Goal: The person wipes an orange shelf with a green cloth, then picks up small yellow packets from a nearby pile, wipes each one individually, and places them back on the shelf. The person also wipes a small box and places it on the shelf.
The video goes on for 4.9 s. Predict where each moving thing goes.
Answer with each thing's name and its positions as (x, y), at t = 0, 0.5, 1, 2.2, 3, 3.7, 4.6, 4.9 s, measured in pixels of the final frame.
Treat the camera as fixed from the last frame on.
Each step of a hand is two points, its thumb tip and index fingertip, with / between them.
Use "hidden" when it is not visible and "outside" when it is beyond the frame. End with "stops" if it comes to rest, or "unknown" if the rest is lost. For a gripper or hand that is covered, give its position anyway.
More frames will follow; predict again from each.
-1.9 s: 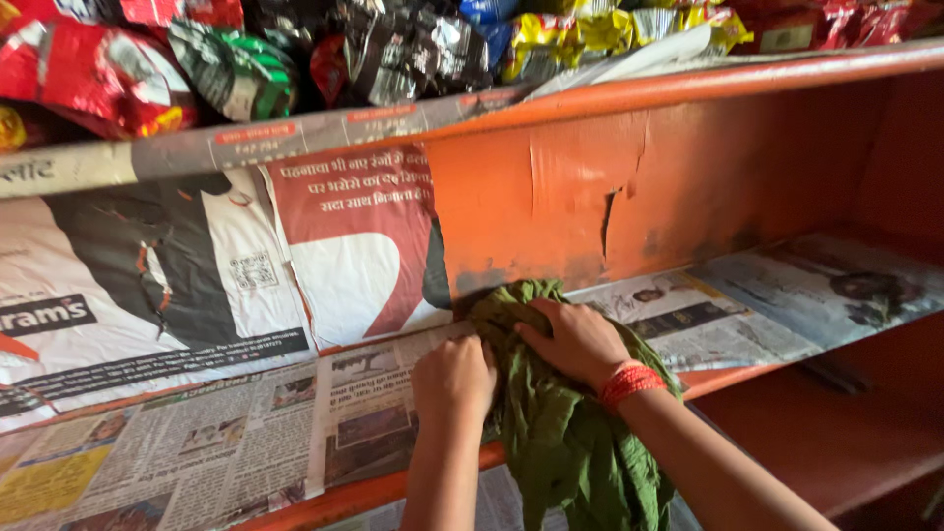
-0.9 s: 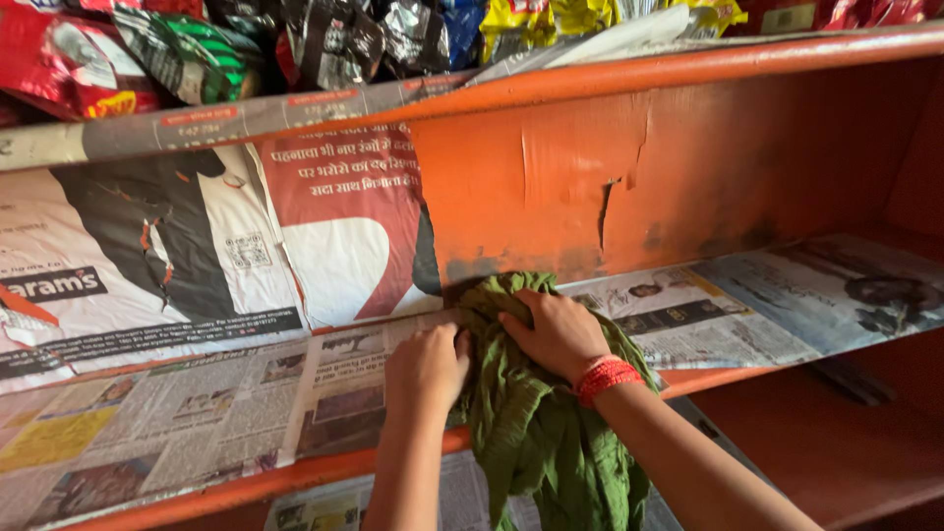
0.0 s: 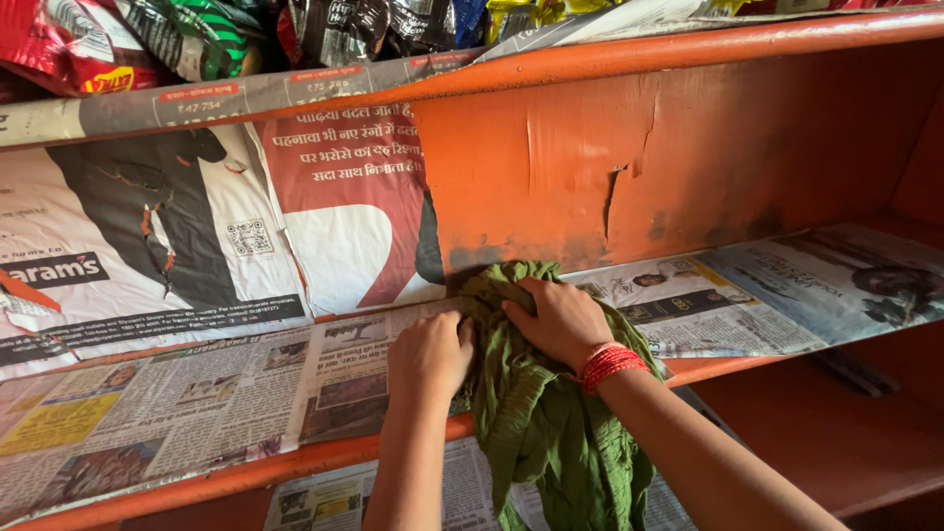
green cloth: (549, 398) (552, 398) (545, 413) (230, 445) (239, 429) (303, 432) (543, 356) (574, 359)
left hand: (468, 321)/(455, 334) (468, 321)/(455, 331) (435, 322)/(423, 317) (70, 352)/(78, 340) (105, 341)/(53, 342) (285, 352)/(273, 329) (514, 319)/(512, 287) (531, 335)/(528, 306)
right hand: (507, 305)/(520, 292) (502, 304)/(518, 289) (484, 317)/(475, 284) (169, 415)/(125, 403) (218, 371)/(183, 356) (257, 362)/(253, 336) (525, 242)/(514, 206) (554, 316)/(536, 287)

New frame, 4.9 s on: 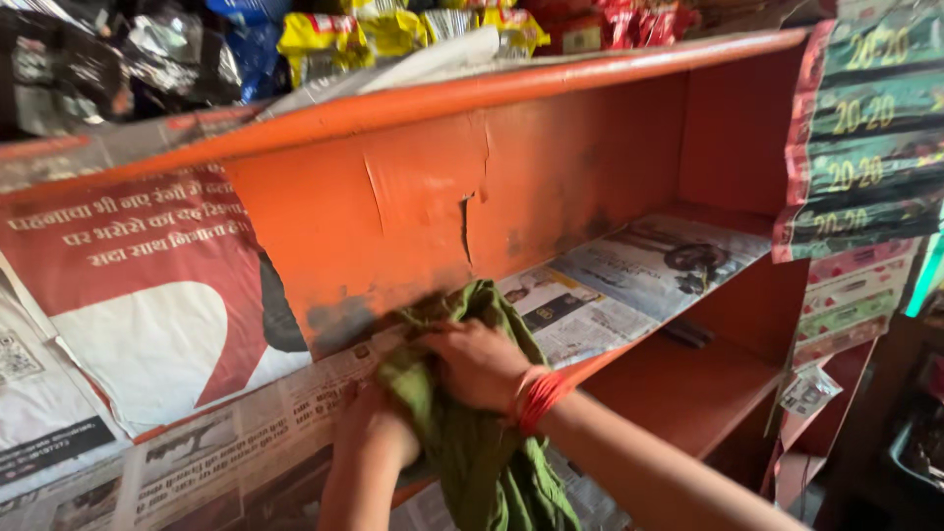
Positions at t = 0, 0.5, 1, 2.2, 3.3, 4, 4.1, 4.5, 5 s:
green cloth: (472, 413) (612, 394) (650, 369) (631, 273) (762, 357) (601, 362) (650, 362) (695, 352) (532, 402)
left hand: (423, 399)/(414, 364) (437, 377)/(410, 361) (588, 328)/(573, 307) (585, 332)/(567, 312) (577, 312)/(556, 299) (501, 356)/(478, 340) (501, 339)/(472, 327) (493, 331)/(460, 321) (451, 375)/(425, 353)
right hand: (442, 373)/(419, 345) (578, 298)/(546, 281) (612, 307)/(589, 286) (617, 226)/(599, 203) (731, 236)/(738, 238) (548, 334)/(531, 321) (577, 311)/(560, 295) (639, 249)/(635, 247) (454, 331)/(433, 319)

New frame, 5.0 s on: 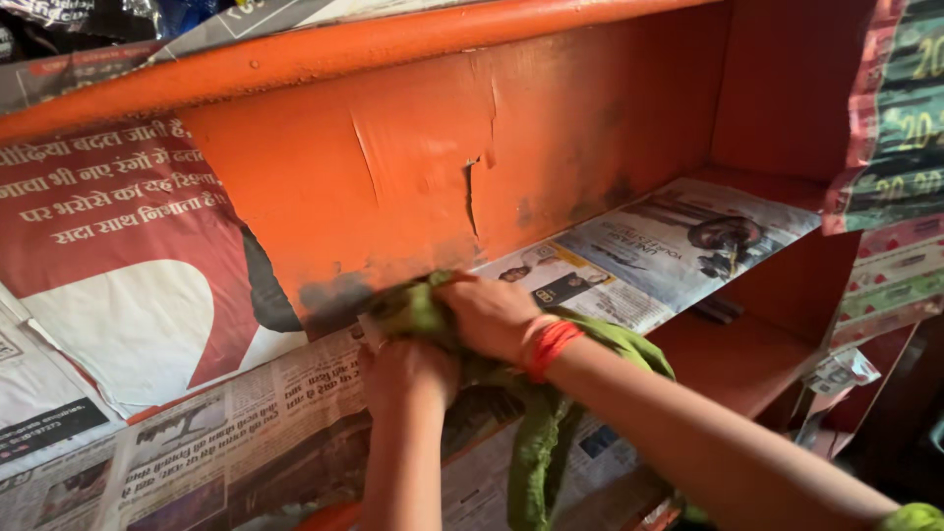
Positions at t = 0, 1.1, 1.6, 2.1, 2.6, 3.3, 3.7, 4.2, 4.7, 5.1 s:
green cloth: (531, 383) (394, 446) (417, 464) outside outside outside (260, 529) outside (263, 528) outside
left hand: (447, 352)/(422, 327) (275, 415)/(261, 391) (104, 466)/(105, 455) (45, 522)/(46, 502) (43, 521)/(58, 510) (48, 517)/(64, 497) (23, 528)/(51, 519) (18, 508)/(54, 475) (49, 516)/(66, 504) (34, 523)/(53, 511)
right hand: (449, 307)/(428, 293) (301, 367)/(308, 365) (305, 352)/(305, 343) outside (145, 440)/(171, 409) (24, 492)/(40, 456) (101, 490)/(106, 434) outside (134, 399)/(106, 391) (125, 481)/(140, 449)

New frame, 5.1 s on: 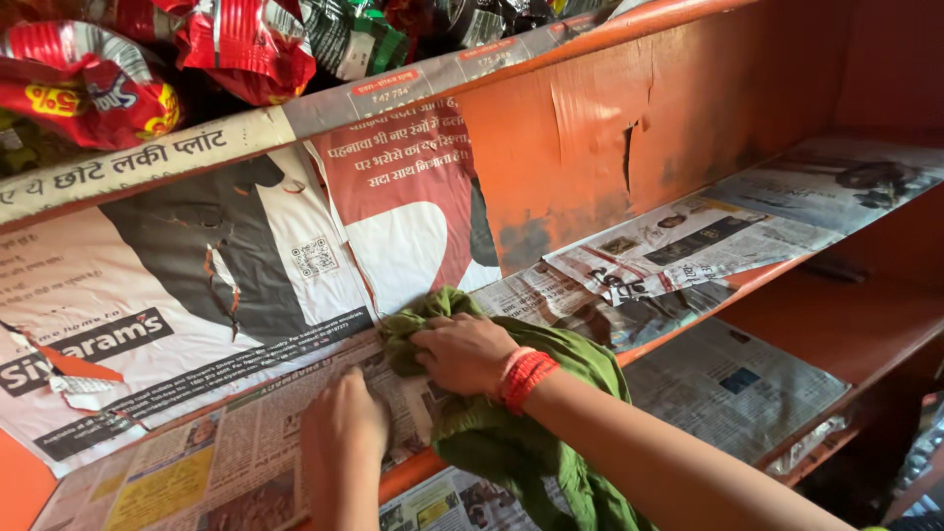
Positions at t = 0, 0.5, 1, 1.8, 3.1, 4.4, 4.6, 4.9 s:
green cloth: (509, 413) (525, 427) (517, 432) (500, 422) (525, 469) (707, 293) (757, 290) (908, 249)
left hand: (357, 391)/(357, 390) (352, 388)/(357, 390) (353, 387)/(357, 391) (354, 395)/(360, 393) (357, 385)/(364, 386) (641, 280)/(630, 264) (634, 295)/(615, 280) (637, 282)/(615, 267)
right hand: (420, 361)/(415, 346) (451, 368)/(432, 359) (429, 396)/(406, 383) (419, 400)/(393, 383) (441, 407)/(414, 392) (647, 265)/(630, 244) (724, 218)/(694, 223) (885, 171)/(859, 159)

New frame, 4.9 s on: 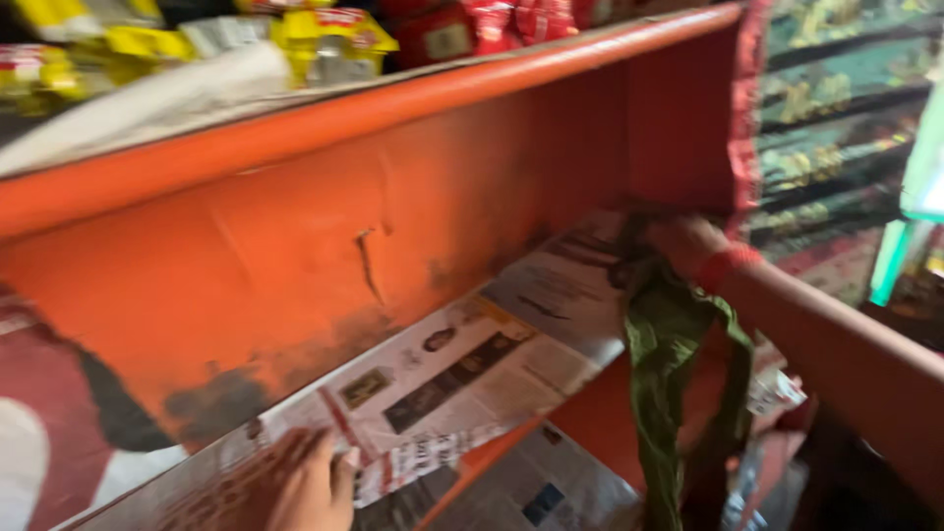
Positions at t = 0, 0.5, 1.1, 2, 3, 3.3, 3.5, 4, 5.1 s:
green cloth: (671, 347) (603, 377) (529, 323) outside outside outside outside outside outside
left hand: (355, 446)/(335, 421) (498, 366)/(468, 342) (384, 383)/(338, 361) outside outside outside outside outside outside
right hand: (644, 260)/(623, 244) (564, 317)/(534, 292) (431, 208)/(402, 171) outside outside outside outside outside outside

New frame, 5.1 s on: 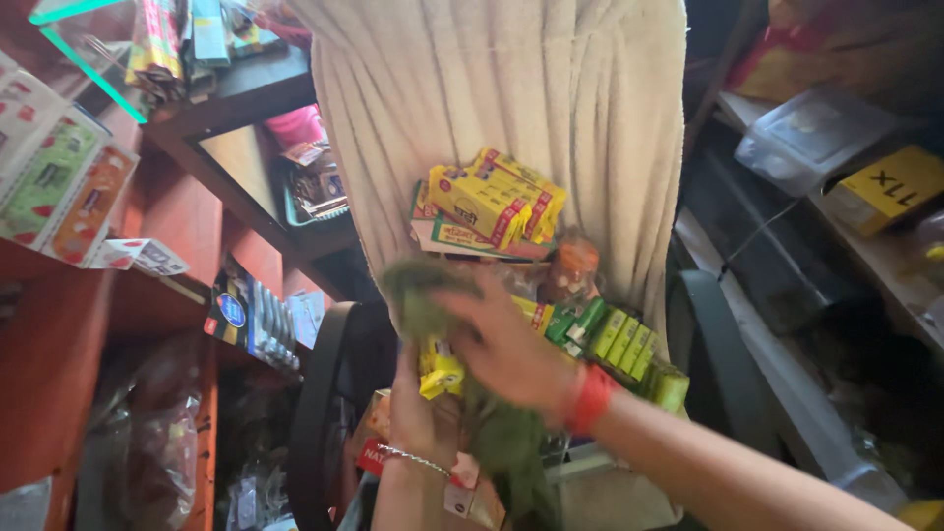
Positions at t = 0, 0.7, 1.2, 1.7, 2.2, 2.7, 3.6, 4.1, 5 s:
green cloth: (479, 376) (495, 382) (466, 391) (463, 396) (458, 390) (477, 439) hidden hidden hidden
small yellow packet: (438, 366) (417, 343) (403, 330) (419, 338) (400, 322) (385, 346) hidden hidden hidden
left hand: (408, 342)/(434, 326) (406, 347)/(427, 337) (380, 332)/(413, 300) (388, 334)/(416, 311) (358, 320)/(373, 284) (378, 356)/(382, 330) unknown
right hand: (459, 335)/(426, 289) (478, 320)/(454, 272) (440, 399)/(427, 344) (455, 390)/(428, 349) (437, 362)/(419, 317) (423, 366)/(408, 331) unknown

